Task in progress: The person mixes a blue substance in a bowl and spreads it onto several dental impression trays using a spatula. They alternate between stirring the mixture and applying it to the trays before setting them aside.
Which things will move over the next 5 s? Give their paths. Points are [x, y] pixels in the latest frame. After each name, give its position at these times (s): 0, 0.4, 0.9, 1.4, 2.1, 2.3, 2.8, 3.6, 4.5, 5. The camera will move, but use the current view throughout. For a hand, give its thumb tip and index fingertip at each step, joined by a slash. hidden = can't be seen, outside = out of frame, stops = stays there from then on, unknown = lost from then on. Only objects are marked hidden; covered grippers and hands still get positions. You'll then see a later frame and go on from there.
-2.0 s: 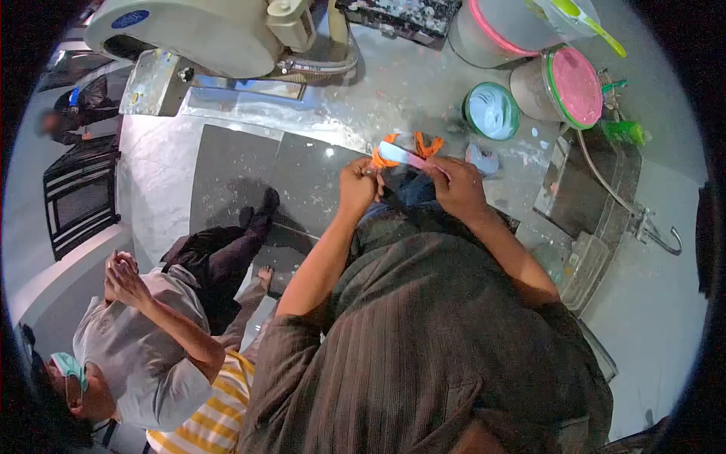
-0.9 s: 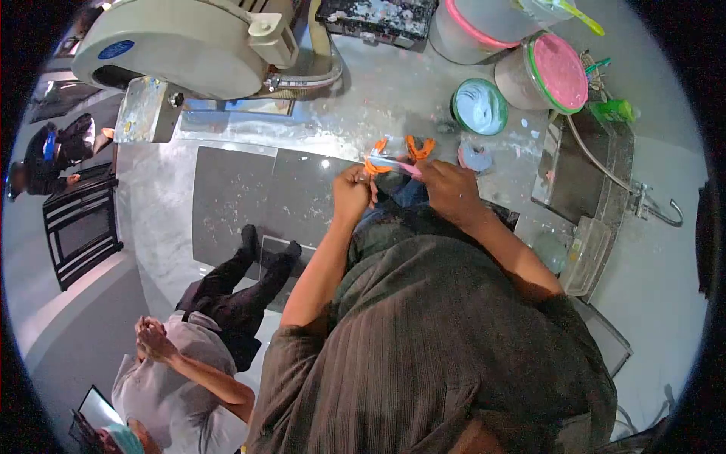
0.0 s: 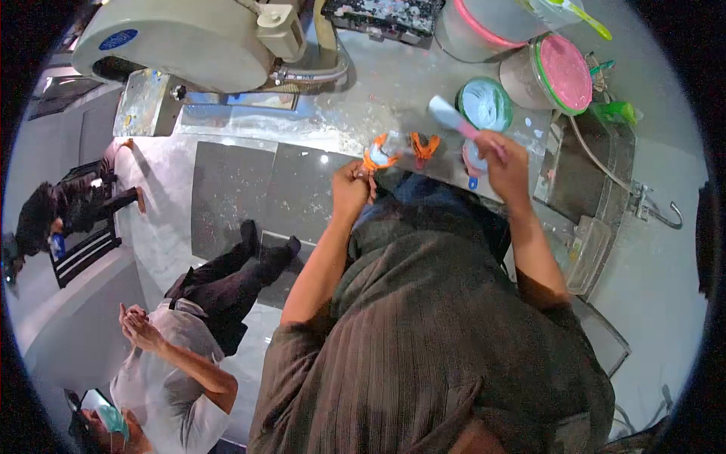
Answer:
orange dental impression tray with blue paste: [378, 155] [377, 157] [379, 157] [376, 154] [372, 153] [371, 155] [372, 156] [372, 156] [371, 160] [351, 152]
pink mixing spatula: [466, 128] [499, 123] [507, 121] [506, 122] [505, 119] [505, 118] [503, 121] [501, 114] stops
left hand: [366, 164]/[373, 174] [363, 166]/[372, 174] [366, 168]/[372, 176] [364, 164]/[373, 175] [361, 163]/[367, 175] [360, 163]/[367, 173] [356, 162]/[365, 170] [366, 174]/[373, 172] [364, 173]/[369, 177] [350, 166]/[357, 171]
right hand: [483, 143]/[478, 134] [507, 134]/[507, 130] [518, 133]/[518, 129] [517, 128]/[518, 125] [515, 129]/[519, 127] [515, 123]/[518, 121] [515, 126]/[516, 122] [501, 113]/[504, 111] stops

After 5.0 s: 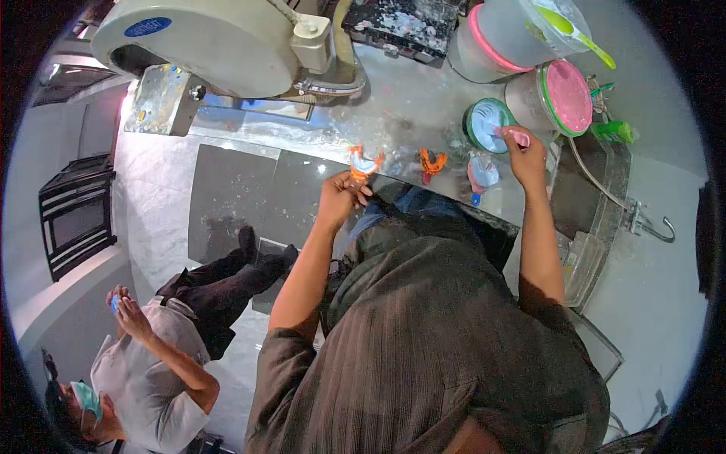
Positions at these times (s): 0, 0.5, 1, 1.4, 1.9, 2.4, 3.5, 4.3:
orange dental impression tray with blue paste: [363, 165] [348, 164] [347, 167] [402, 99] [418, 45] [429, 43] [312, 158] [261, 145]
left hand: [361, 178]/[367, 183] [344, 178]/[348, 183] [342, 182]/[348, 183] [396, 120]/[400, 121] [414, 62]/[421, 68] [425, 60]/[428, 66] [320, 172]/[326, 173] [257, 159]/[261, 161]
right hand: [505, 131]/[505, 131] [505, 128]/[506, 128] [506, 131]/[506, 129] [512, 133]/[516, 129] [518, 133]/[522, 129] [519, 129]/[522, 127] [530, 131]/[539, 123] [366, 203]/[371, 192]

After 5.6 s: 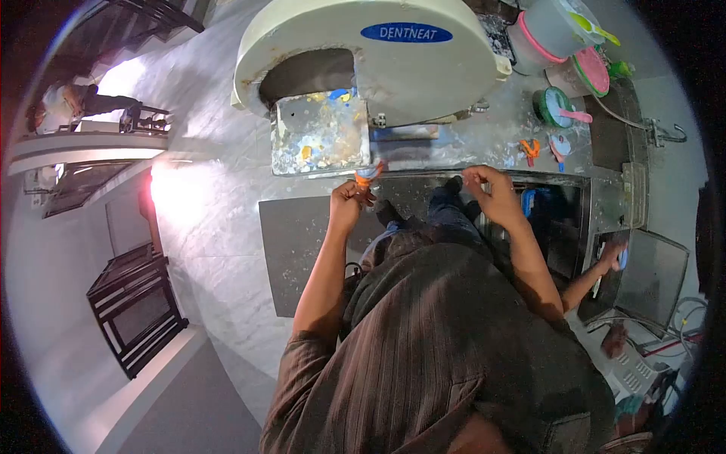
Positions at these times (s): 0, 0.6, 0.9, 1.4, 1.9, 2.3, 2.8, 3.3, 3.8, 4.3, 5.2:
orange dental impression tray with blue paste: [366, 174] [385, 168] [440, 160] [479, 160] [474, 170] [472, 174] [478, 171] [478, 171] [475, 174] [485, 170] [487, 170]
left hand: [366, 191]/[372, 194] [383, 182]/[386, 186] [432, 179]/[436, 180] [452, 183]/[451, 187] [391, 191]/[391, 194] [378, 192]/[378, 198] [351, 199]/[355, 206] [310, 246]/[309, 253] [324, 235]/[324, 240] stops
right hand: [468, 181]/[468, 173] [451, 181]/[449, 173] [434, 184]/[429, 178] [473, 173]/[467, 164] [473, 181]/[467, 177] [474, 185]/[469, 178] [479, 183]/[473, 182] [479, 187]/[472, 183] [480, 185]/[474, 180] [487, 182]/[483, 177] [495, 183]/[488, 184]

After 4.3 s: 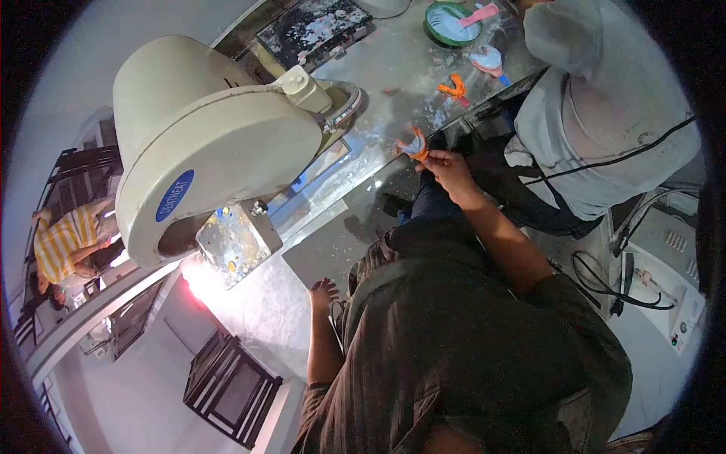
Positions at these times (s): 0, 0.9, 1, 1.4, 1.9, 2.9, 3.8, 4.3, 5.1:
orange dental impression tray with blue paste: [414, 146] [412, 149] [414, 146] [382, 127] [376, 118] [359, 198] [358, 183] stops
pink mixing spatula: [473, 18] [473, 18] [473, 18] [473, 18] [473, 18] [419, 98] [407, 108] [400, 118] [362, 192]
green mixing bowl: [453, 24] [453, 24] [453, 24] [453, 24] [453, 24] [398, 108] [387, 106] stops
left hand: [324, 275]/[328, 278] [326, 276]/[329, 277] [323, 270]/[326, 271] [356, 200]/[354, 185] [382, 138]/[387, 126] [364, 214]/[364, 204] [368, 199]/[371, 196] [356, 198]/[359, 193] [356, 198]/[362, 199]
right hand: [424, 157]/[417, 155] [428, 158]/[424, 160] [428, 156]/[425, 160] [402, 142]/[390, 141] [403, 140]/[390, 140] [418, 118]/[414, 120] [398, 109]/[405, 104] [402, 101]/[400, 110] [366, 190]/[366, 185]

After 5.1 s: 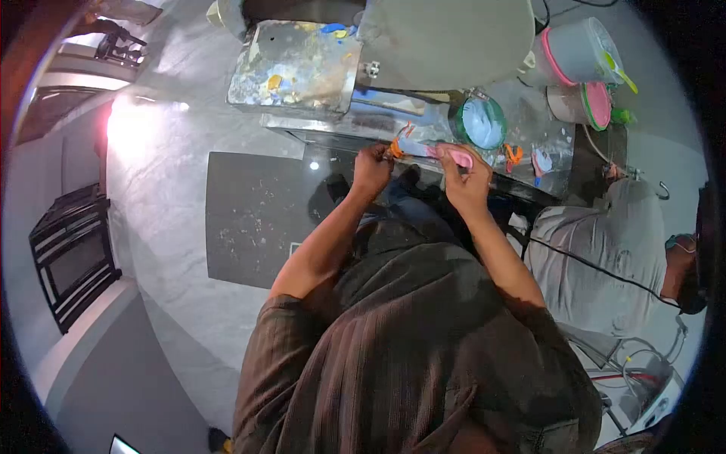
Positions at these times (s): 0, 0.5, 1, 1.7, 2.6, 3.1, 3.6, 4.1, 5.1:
orange dental impression tray with blue paste: [400, 144] [401, 143] [399, 143] [408, 141] [439, 138] [438, 137] [443, 139] [446, 137] [439, 134]
pink mixing spatula: [437, 152] [430, 161] [446, 159] [504, 136] [480, 142] [473, 141] [471, 135] [490, 149] [503, 135]
left hand: [389, 153]/[389, 158] [387, 150]/[388, 149] [387, 152]/[389, 152] [399, 153]/[402, 157] [429, 155]/[425, 154] [430, 154]/[427, 153] [432, 157]/[429, 154] [437, 156]/[435, 153] [430, 152]/[428, 151]
right hand: [443, 154]/[443, 151] [434, 162]/[435, 153] [456, 160]/[453, 153] [505, 132]/[505, 140] [488, 142]/[488, 142] [480, 141]/[482, 140] [476, 132]/[478, 131] [497, 146]/[496, 147] [505, 128]/[505, 136]

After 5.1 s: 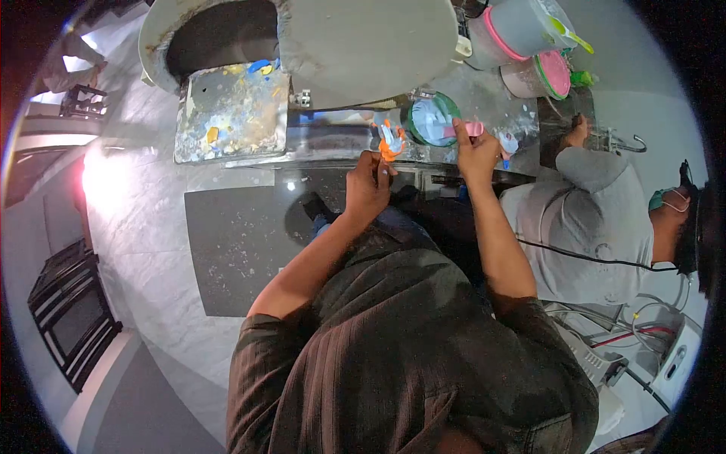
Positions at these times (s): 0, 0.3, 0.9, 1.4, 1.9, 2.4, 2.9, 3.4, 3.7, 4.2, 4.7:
orange dental impression tray with blue paste: [390, 143] [392, 140] [422, 140] [422, 142] [401, 130] [387, 127] [396, 124] [451, 120] [478, 110] [485, 103] [486, 105]
pink mixing spatula: [456, 131] [460, 132] [488, 157] [485, 165] [483, 170] [473, 123] [465, 126] [551, 110] [580, 122] [593, 124] [596, 127]
left hand: [385, 163]/[383, 162] [386, 157]/[384, 159] [401, 150]/[406, 157] [398, 153]/[404, 156] [380, 140]/[389, 145] [364, 140]/[371, 140] [374, 135]/[383, 133] [433, 134]/[440, 128] [463, 128]/[469, 123] [471, 125]/[479, 119] [472, 128]/[480, 124]
right hand: [458, 122]/[461, 129] [475, 123]/[472, 132] [499, 157]/[495, 156] [491, 172]/[493, 163] [490, 175]/[493, 169] [483, 119]/[481, 121] [468, 115]/[470, 127] [571, 102]/[551, 99] [586, 129]/[581, 119] [599, 134]/[593, 119] [601, 137]/[597, 124]

